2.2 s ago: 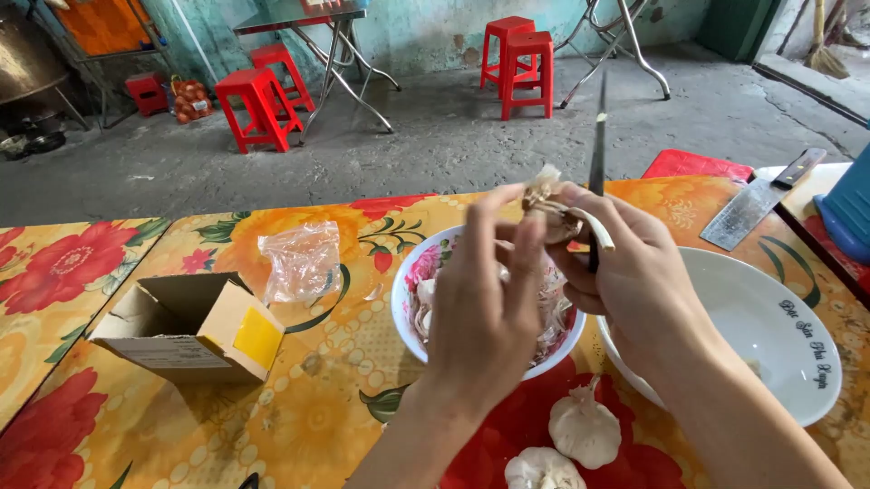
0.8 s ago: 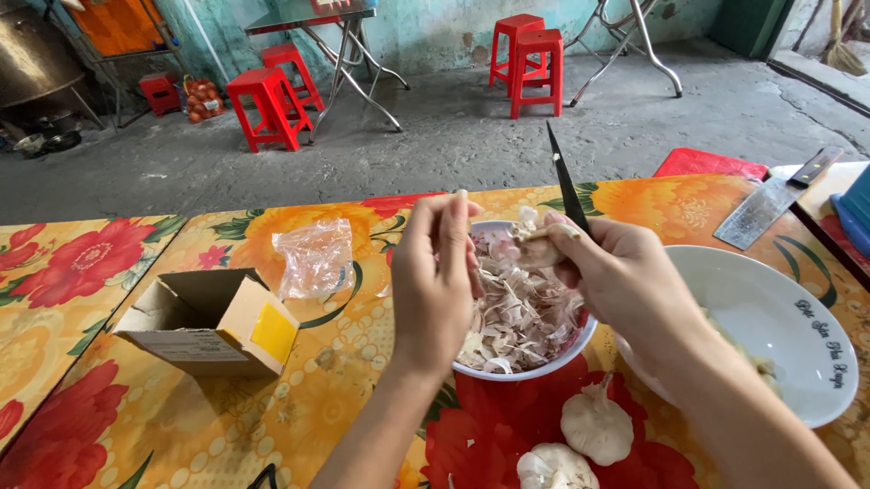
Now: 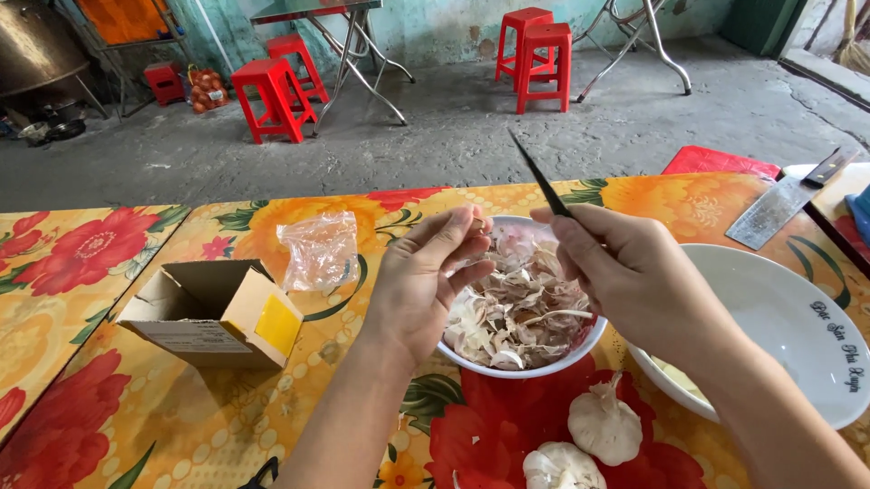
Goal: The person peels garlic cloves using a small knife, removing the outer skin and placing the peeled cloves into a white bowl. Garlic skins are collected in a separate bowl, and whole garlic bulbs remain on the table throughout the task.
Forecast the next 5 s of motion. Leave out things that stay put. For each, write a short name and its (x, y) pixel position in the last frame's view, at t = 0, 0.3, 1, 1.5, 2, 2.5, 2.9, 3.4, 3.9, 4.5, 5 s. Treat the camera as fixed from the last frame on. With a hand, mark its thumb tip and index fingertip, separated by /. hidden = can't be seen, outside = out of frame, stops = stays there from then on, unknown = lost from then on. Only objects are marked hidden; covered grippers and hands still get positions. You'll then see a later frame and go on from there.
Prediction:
small black paring knife: (553, 198) (507, 216) (489, 233) (493, 231) (488, 235) (497, 232) (554, 196) (491, 240) (498, 239) (495, 239) (493, 233)
small pale garlic clove: (478, 220) (484, 220) (474, 221) (479, 232) (473, 228) (480, 228) (501, 240) (477, 234) (481, 236) (479, 235) (486, 236)
left hand: (465, 218)/(474, 213) (476, 215)/(480, 216) (468, 224)/(472, 213) (466, 219)/(478, 219) (463, 219)/(463, 221) (469, 221)/(472, 224) (496, 229)/(499, 226) (464, 228)/(463, 218) (469, 230)/(464, 221) (467, 229)/(462, 219) (481, 233)/(482, 229)
right hand: (562, 226)/(532, 219) (532, 236)/(498, 230) (508, 253)/(486, 231) (511, 249)/(486, 228) (505, 255)/(479, 230) (516, 250)/(492, 227) (569, 216)/(549, 193) (509, 257)/(480, 230) (511, 253)/(488, 230) stops

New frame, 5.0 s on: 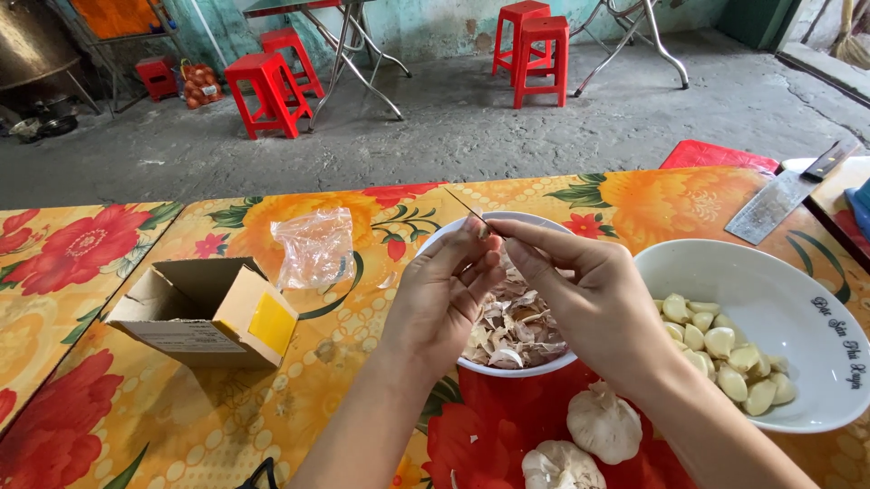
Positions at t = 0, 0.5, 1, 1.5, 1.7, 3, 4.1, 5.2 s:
small black paring knife: (492, 230) (529, 214) (556, 230) (522, 223) (511, 228) (504, 234) (534, 219) (536, 215)
small pale garlic clove: (485, 232) (499, 242) (479, 236) (487, 235) (490, 231) (490, 233) (508, 248) (518, 253)
left hand: (479, 229)/(481, 226) (494, 232)/(500, 234) (469, 229)/(469, 219) (477, 231)/(478, 221) (480, 233)/(479, 220) (478, 233)/(478, 224) (499, 244)/(513, 238) (514, 250)/(524, 223)
right hand: (513, 253)/(487, 227) (539, 233)/(522, 208) (527, 259)/(519, 270) (529, 240)/(504, 233) (520, 238)/(513, 273) (515, 252)/(496, 226) (544, 233)/(532, 217) (548, 232)/(537, 215)

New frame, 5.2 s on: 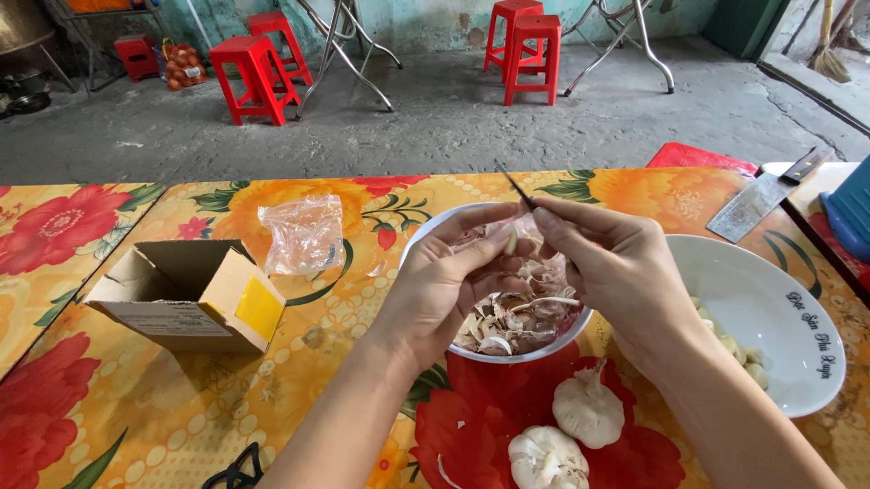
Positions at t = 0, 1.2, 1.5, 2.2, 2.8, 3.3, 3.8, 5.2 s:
small black paring knife: (529, 204) (496, 220) (499, 212) (522, 205) (496, 224) (492, 218) (494, 218) (559, 220)
small pale garlic clove: (510, 240) (482, 215) (488, 213) (504, 230) (478, 217) (477, 215) (481, 217) (493, 235)
left hand: (507, 237)/(517, 211) (472, 216)/(478, 205) (477, 218)/(484, 206) (491, 230)/(500, 209) (464, 218)/(471, 206) (467, 214)/(473, 213) (468, 220)/(475, 212) (496, 251)/(493, 211)
right hand: (540, 220)/(529, 204) (516, 238)/(492, 209) (517, 236)/(496, 213) (536, 220)/(517, 197) (513, 241)/(490, 207) (509, 243)/(487, 213) (512, 242)/(491, 217) (531, 241)/(530, 242)

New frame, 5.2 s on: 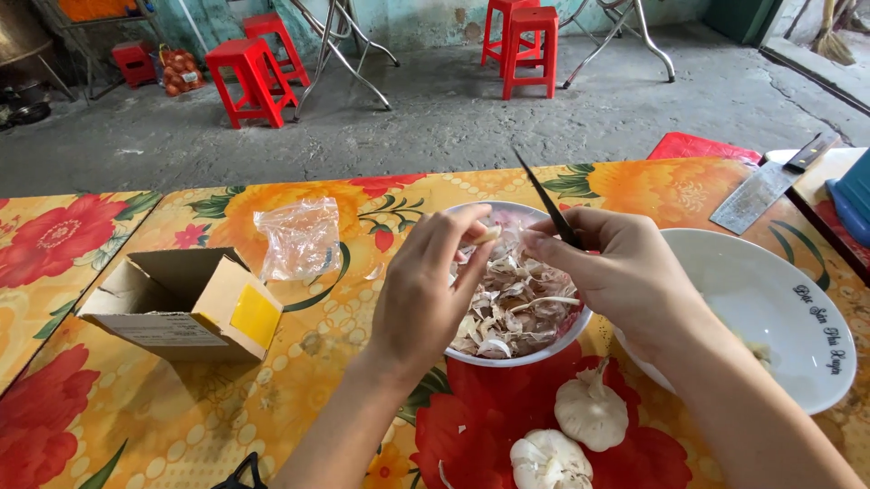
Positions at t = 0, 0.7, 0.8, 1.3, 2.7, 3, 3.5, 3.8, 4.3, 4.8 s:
small black paring knife: (556, 217) (565, 203) (570, 217) (574, 223) (597, 212) (591, 214) (580, 216) (581, 204) (605, 191) (561, 202)
partial garlic bulb: (521, 310) (521, 310) (521, 310) (521, 310) (521, 310) (520, 296) (520, 271) (511, 245) (516, 234) (516, 227)
small pale garlic clove: (488, 235) (502, 248) (483, 233) (527, 241) hidden hidden hidden hidden hidden hidden
dry garlic stem: (552, 300) (552, 300) (552, 300) (552, 300) (552, 300) hidden hidden hidden (544, 227) (592, 216)
whole white garlic bulb: (551, 463) (551, 463) (551, 463) (551, 463) (528, 456) stops
left hand: (492, 251)/(486, 211) (510, 257)/(505, 231) (492, 246)/(480, 217) (537, 242)/(523, 229) (553, 485)/(528, 422) (535, 391)/(513, 382) (500, 275)/(486, 300) (547, 239)/(530, 268) (500, 215)/(509, 246) (510, 217)/(515, 203)
right hand: (528, 240)/(527, 241) (539, 226)/(551, 243) (537, 241)/(542, 252) (546, 246)/(557, 277) (571, 238)/(585, 269) (556, 306)/(564, 298) (558, 256)/(545, 243) (559, 250)/(534, 237) (568, 228)/(559, 213) (525, 213)/(536, 256)

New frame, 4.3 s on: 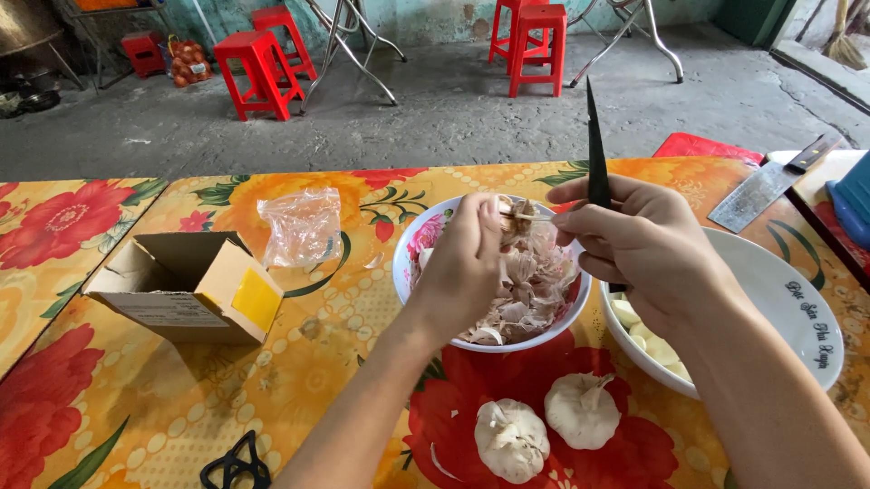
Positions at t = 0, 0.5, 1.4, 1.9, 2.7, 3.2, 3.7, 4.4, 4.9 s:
small black paring knife: (598, 181) (555, 191) (534, 207) (567, 184) (585, 194) (570, 202) (540, 214) (546, 194) (551, 195)
partial garlic bulb: (511, 223) (511, 215) (513, 233) (502, 215) (487, 216) (462, 220) (495, 228) (515, 227) (515, 229)
dry garlic stem: (540, 217) (587, 208) (580, 238) (612, 219) (613, 230) hidden hidden hidden hidden
left hand: (494, 203)/(504, 234) (503, 202)/(510, 191) (498, 211)/(508, 225) (482, 169)/(500, 215) (463, 198)/(482, 199) (464, 211)/(464, 204) (482, 212)/(502, 229) (515, 224)/(530, 213) (518, 251)/(514, 197)
right hand: (561, 216)/(553, 202) (520, 201)/(530, 244) (528, 222)/(515, 262) (531, 193)/(535, 245) (546, 195)/(543, 230) (510, 219)/(533, 223) (500, 226)/(483, 209) (524, 198)/(547, 239) (526, 188)/(542, 237)

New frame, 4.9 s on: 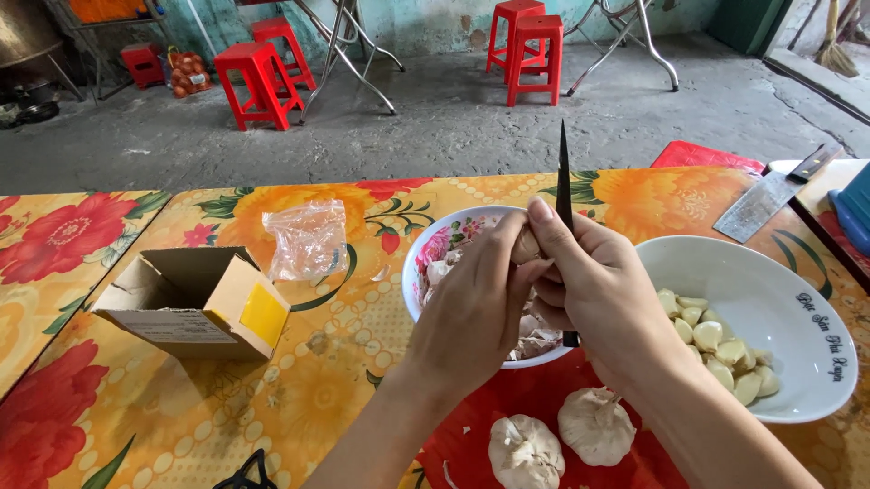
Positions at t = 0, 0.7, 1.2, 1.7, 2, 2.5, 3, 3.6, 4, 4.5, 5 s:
small black paring knife: (564, 211) (554, 224) (546, 245) (528, 213) (495, 221) (498, 217) (494, 221) (497, 221) (497, 218) (504, 215) (503, 212)
partial garlic bulb: (527, 244) (519, 253) (516, 275) hidden hidden hidden hidden hidden hidden hidden hidden
tan garlic clove: hidden hidden (444, 211) (466, 217) (476, 216) (485, 222) (479, 221) (479, 218) (483, 222) (481, 228) (494, 229)
left hand: (533, 268)/(527, 213) (498, 232)/(513, 240) (441, 195)/(461, 204) (456, 211)/(473, 207) (467, 213)/(481, 209) (477, 218)/(483, 215) (470, 215)/(480, 214) (469, 213)/(482, 210) (474, 218)/(482, 215) (464, 204)/(479, 222) (476, 221)/(493, 220)
right hand: (539, 204)/(555, 253) (527, 216)/(536, 262) (511, 247)/(522, 288) (538, 213)/(520, 251) (511, 230)/(485, 213) (514, 232)/(495, 211) (513, 231)/(484, 209) (512, 228)/(485, 211) (513, 233)/(493, 211) (522, 227)/(497, 209) (523, 233)/(505, 212)

